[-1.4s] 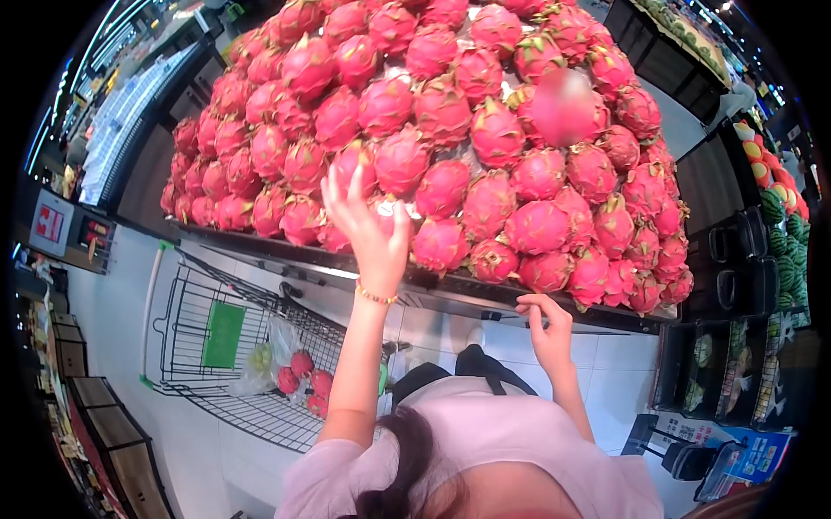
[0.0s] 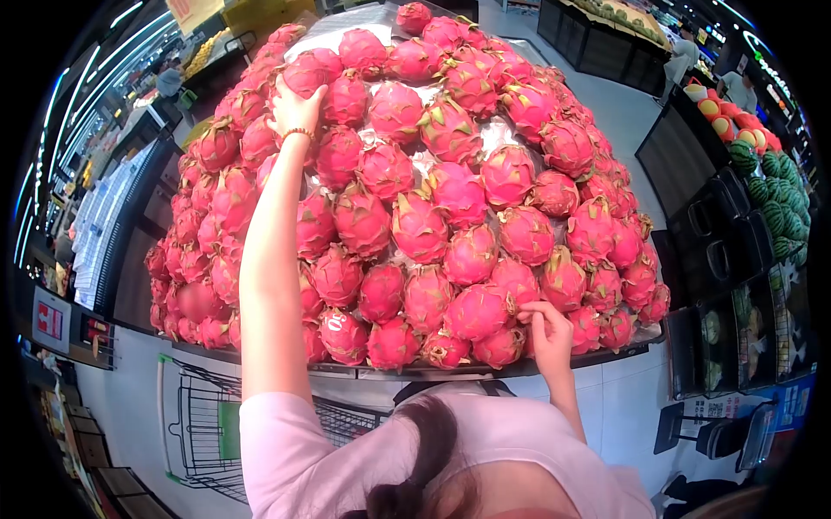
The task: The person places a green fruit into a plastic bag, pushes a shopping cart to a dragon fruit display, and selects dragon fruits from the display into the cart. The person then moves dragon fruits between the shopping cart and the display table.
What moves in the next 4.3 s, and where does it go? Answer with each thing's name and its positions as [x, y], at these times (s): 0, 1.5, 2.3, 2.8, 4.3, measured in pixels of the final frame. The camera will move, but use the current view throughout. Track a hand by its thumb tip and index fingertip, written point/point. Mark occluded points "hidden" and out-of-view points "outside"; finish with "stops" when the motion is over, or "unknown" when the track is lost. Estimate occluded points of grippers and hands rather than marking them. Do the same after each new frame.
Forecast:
pink dragon fruit: [310, 73] [319, 459] [337, 432] [338, 436] hidden
left hand: [327, 87]/[277, 77] [315, 469]/[310, 458] [341, 431]/[329, 440] [344, 439]/[327, 442] [270, 290]/[231, 276]
right hand: [537, 312]/[526, 308] [394, 449]/[384, 429] [398, 489]/[397, 477] [397, 487]/[394, 476] [493, 409]/[486, 390]

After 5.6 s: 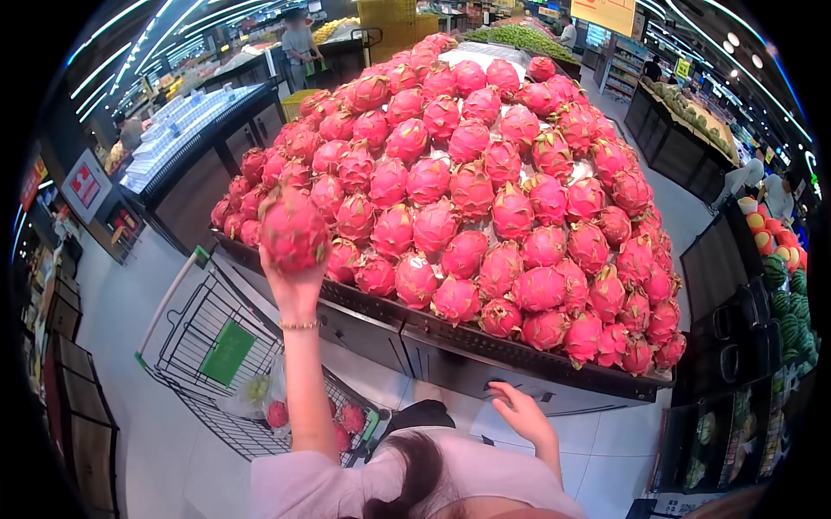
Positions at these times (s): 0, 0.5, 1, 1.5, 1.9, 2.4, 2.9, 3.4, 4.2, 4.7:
wire shopping cart with green trim: [253, 370] [253, 370] [253, 370] [253, 370] [253, 370] [253, 370] [243, 393] [267, 395] [271, 376] [267, 371]
pink dragon fruit: [293, 231] [289, 437] [288, 446] [310, 448] [313, 437] [314, 442] stops
left hand: [261, 248]/[287, 222] [269, 445]/[288, 428] [278, 442]/[276, 439] [303, 439]/[296, 437] [319, 436]/[300, 432] [320, 457]/[302, 443] [355, 478]/[355, 466] [375, 463]/[353, 446] [373, 434]/[359, 430] [374, 420]/[359, 415]
right hand: [494, 404]/[493, 388] [461, 471]/[456, 458] [388, 501]/[386, 488] [368, 513]/[373, 503] [370, 512]/[377, 503] [344, 511]/[350, 501] [367, 501]/[372, 488] [502, 488]/[506, 475] [598, 360]/[600, 341] [619, 215]/[645, 189]

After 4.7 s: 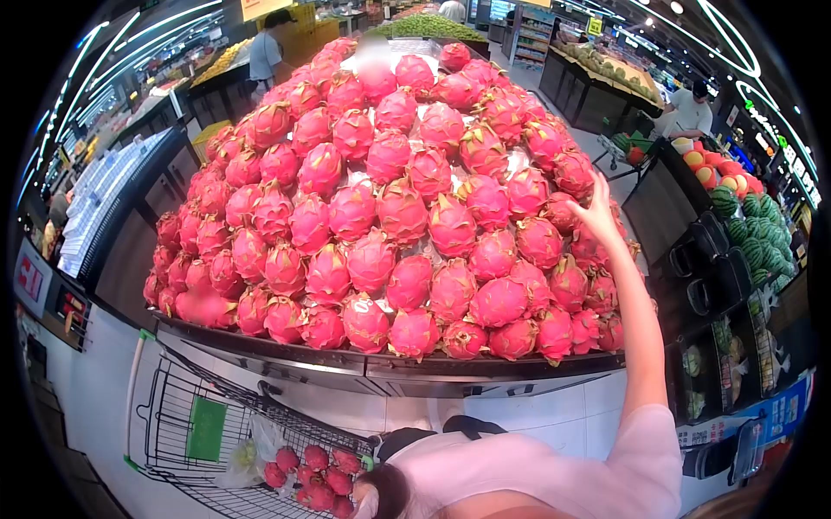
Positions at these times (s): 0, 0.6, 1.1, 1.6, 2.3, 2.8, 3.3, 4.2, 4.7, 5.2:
wire shopping cart with green trim: [249, 441] [251, 437] [256, 438] [252, 457] [252, 457] [252, 457] [252, 457] [237, 477] [242, 496] [206, 501]
pink dragon fruit: [574, 173] [574, 167] [618, 189] [571, 333] [296, 491] [293, 448] [318, 439] stops
left hand: [368, 459]/[353, 459] [369, 457]/[351, 456] [359, 454]/[339, 451] [391, 416]/[370, 384] [275, 504]/[296, 480] [284, 446]/[286, 451] [306, 435]/[319, 450] outside outside outside
right hand: [568, 204]/[592, 170] [571, 186]/[587, 150] [608, 204]/[650, 167] [580, 359]/[579, 283] [331, 505]/[296, 466] [383, 474]/[369, 458] [401, 475]/[394, 463] outside outside outside

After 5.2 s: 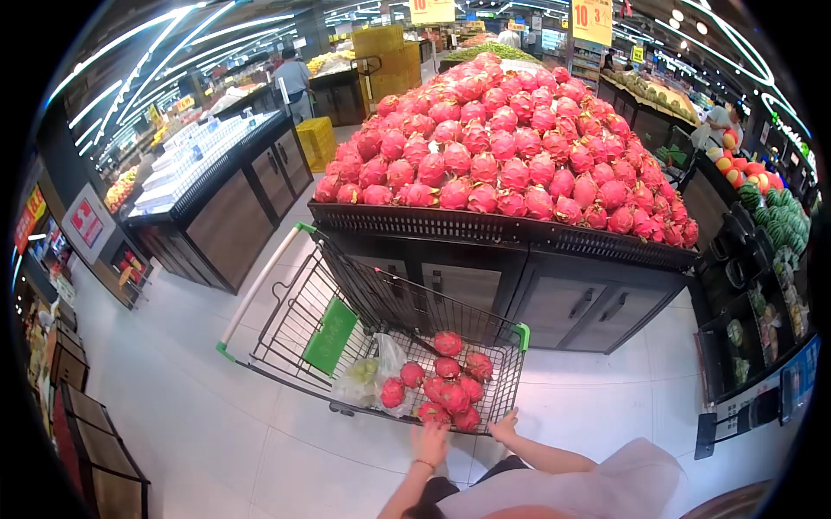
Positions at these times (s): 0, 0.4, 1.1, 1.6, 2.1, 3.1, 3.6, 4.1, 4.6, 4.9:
wire shopping cart with green trim: [383, 348] [348, 347] [315, 330] [253, 344] [224, 342] [204, 280] [221, 242] [242, 209] [264, 194] [264, 160]
left hand: [443, 441]/[443, 427] [363, 416]/[359, 407] [321, 414]/[320, 407] [292, 418]/[290, 406] [262, 409]/[263, 409] [247, 322]/[246, 324] [253, 288]/[253, 288] [269, 252]/[269, 252] [304, 219]/[304, 222] [301, 186]/[304, 189]
right hand: [486, 425]/[519, 410] [479, 417]/[516, 411] [433, 418]/[469, 409] [391, 406]/[420, 393] [344, 380]/[353, 358] [264, 295]/[267, 294] [265, 264]/[270, 260] [281, 230]/[287, 226] [273, 205]/[279, 198] [258, 198]/[262, 193]

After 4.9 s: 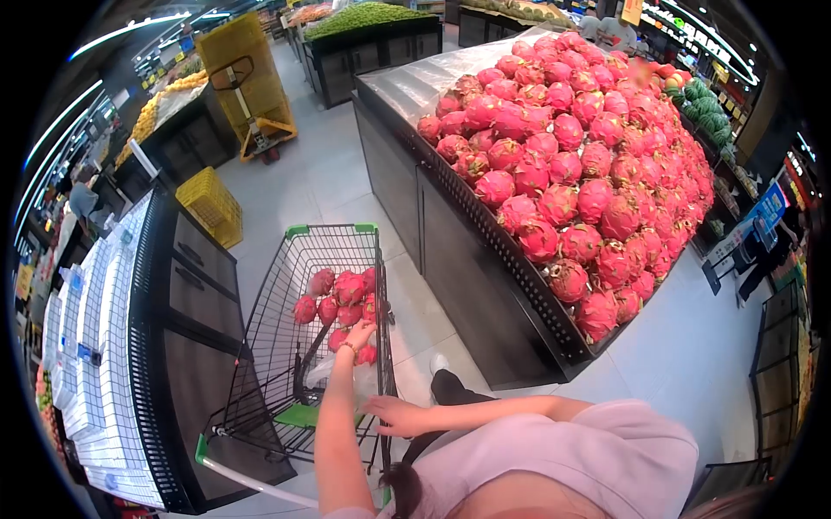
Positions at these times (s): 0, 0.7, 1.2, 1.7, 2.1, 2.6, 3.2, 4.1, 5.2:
wire shopping cart with green trim: [316, 350] [291, 181] [270, 182] [275, 160] [285, 135] [256, 123] [257, 146] [309, 83] [309, 83]
pink dragon fruit: [349, 291] [349, 291] [349, 291] [349, 291] [349, 291] [349, 291] [349, 291] [349, 291] [302, 147]
left hand: [373, 326]/[368, 324] [255, 318]/[254, 324] [288, 243]/[288, 243] [305, 194]/[306, 195] [300, 176]/[302, 179] [267, 176]/[269, 178] [296, 167]/[288, 171] [294, 157]/[292, 166] [305, 136]/[297, 140]
right hand: [378, 427]/[362, 408] [338, 324]/[335, 320] [365, 226]/[358, 218] [328, 191]/[328, 192] [350, 164]/[351, 153] [309, 177]/[307, 160] [304, 151]/[300, 152] [387, 186]/[387, 192] [364, 146]/[367, 151]

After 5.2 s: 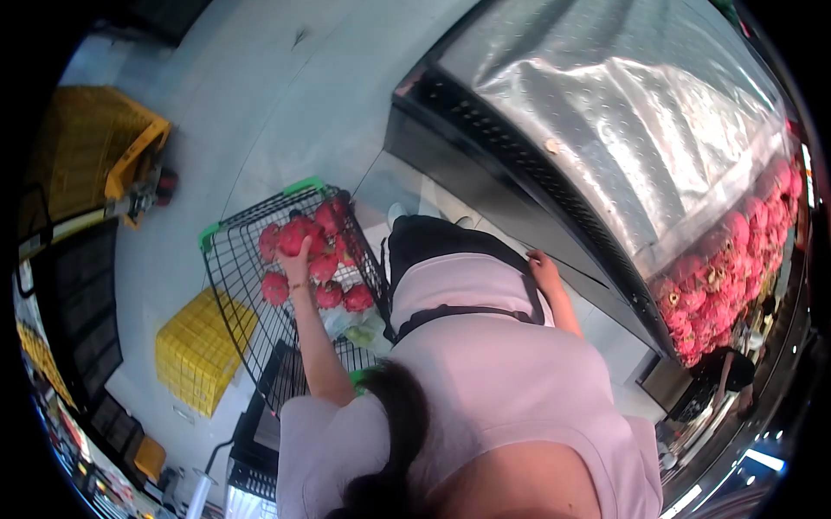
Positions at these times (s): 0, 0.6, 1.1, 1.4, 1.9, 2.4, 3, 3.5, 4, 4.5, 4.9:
pink dragon fruit: [301, 239] [590, 225] [675, 231] [645, 233] stops
pink dragon fruit with green scales: [271, 227] [271, 227] [271, 227] [271, 227] [271, 227] [271, 227] [271, 227] [346, 215] [346, 219] [317, 235] [332, 203]
left hand: [308, 238]/[281, 239] [634, 298]/[597, 184] [622, 222]/[614, 174] [579, 221]/[564, 177] [471, 216]/[446, 184] [306, 276]/[301, 277] [341, 235]/[322, 235] [342, 211]/[325, 198] [344, 220]/[329, 200] [299, 233]/[271, 243] [290, 272]/[284, 226]
right hand: [530, 260]/[527, 254] [679, 261]/[627, 184] [702, 260]/[714, 220] [654, 245]/[684, 205] [650, 243]/[679, 203] [655, 214]/[667, 185] [541, 196]/[560, 158] [540, 193]/[560, 157] [540, 192]/[562, 159] [542, 191]/[560, 160] [462, 251]/[456, 168]

